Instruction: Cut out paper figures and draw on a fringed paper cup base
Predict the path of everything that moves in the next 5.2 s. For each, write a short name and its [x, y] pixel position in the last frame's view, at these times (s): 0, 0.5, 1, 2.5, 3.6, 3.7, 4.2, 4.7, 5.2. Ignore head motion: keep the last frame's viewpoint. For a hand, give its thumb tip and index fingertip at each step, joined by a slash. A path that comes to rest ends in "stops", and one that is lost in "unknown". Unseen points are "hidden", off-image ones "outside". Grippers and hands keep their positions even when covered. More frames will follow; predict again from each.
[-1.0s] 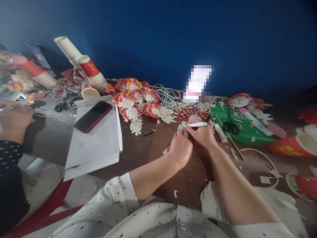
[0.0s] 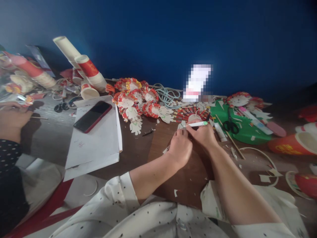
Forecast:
white marker with green end: [198, 124] [198, 124] [199, 124] [200, 123] [200, 123] [200, 123] [201, 123] [209, 126] [206, 126]
right hand: [187, 124]/[188, 125] [187, 125]/[188, 126] [187, 124]/[188, 125] [188, 124]/[189, 125] [189, 123]/[190, 124] [189, 123]/[190, 124] [189, 123]/[190, 123] [198, 120]/[197, 119] [194, 122]/[193, 122]

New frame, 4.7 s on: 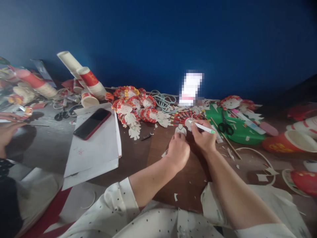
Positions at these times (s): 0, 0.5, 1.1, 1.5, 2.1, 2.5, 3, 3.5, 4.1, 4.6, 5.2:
white marker with green end: [205, 128] [202, 129] [195, 132] [191, 132] [192, 131] [201, 131] [200, 132] [200, 131] [204, 128] [222, 124] [216, 125]
white paper figure cutout: [181, 130] [181, 130] [183, 132] [180, 131] [182, 131] [186, 129] [184, 129] [185, 130] [186, 129] [199, 131] [199, 131]
red fringed paper cup base: [188, 120] [188, 120] [188, 120] [188, 120] [188, 119] [188, 120] [188, 121] [187, 123] [189, 121] [192, 122] [195, 122]
left hand: [185, 145]/[183, 141] [184, 145]/[183, 139] [180, 136]/[179, 136] [173, 131]/[173, 128] [179, 129]/[178, 128] [181, 125]/[181, 126] stops
right hand: [193, 123]/[193, 122] [190, 125]/[189, 125] [190, 127]/[189, 124] [185, 130]/[186, 123] [187, 129]/[187, 122] [192, 126]/[191, 120] [190, 127]/[190, 121] [188, 127]/[189, 120] [196, 123]/[196, 117] [218, 125]/[225, 112] [216, 125]/[220, 114]

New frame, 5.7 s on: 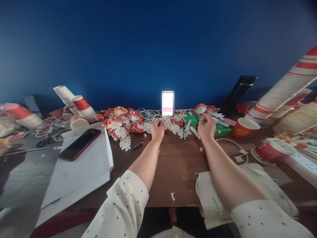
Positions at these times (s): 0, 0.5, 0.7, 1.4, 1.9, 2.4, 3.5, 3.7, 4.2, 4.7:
white paper figure cutout: [180, 131] [180, 131] [180, 131] [180, 131] [173, 126] stops
left hand: [163, 121]/[164, 122] [163, 121]/[164, 122] [163, 121]/[165, 123] [164, 120]/[165, 121] [168, 120]/[168, 122] [171, 122]/[170, 121] [173, 124]/[172, 124] stops
right hand: [203, 120]/[202, 114] [197, 120]/[196, 115] [190, 125]/[189, 120] [193, 120]/[192, 115] [186, 120]/[185, 113] [177, 124]/[174, 120] stops

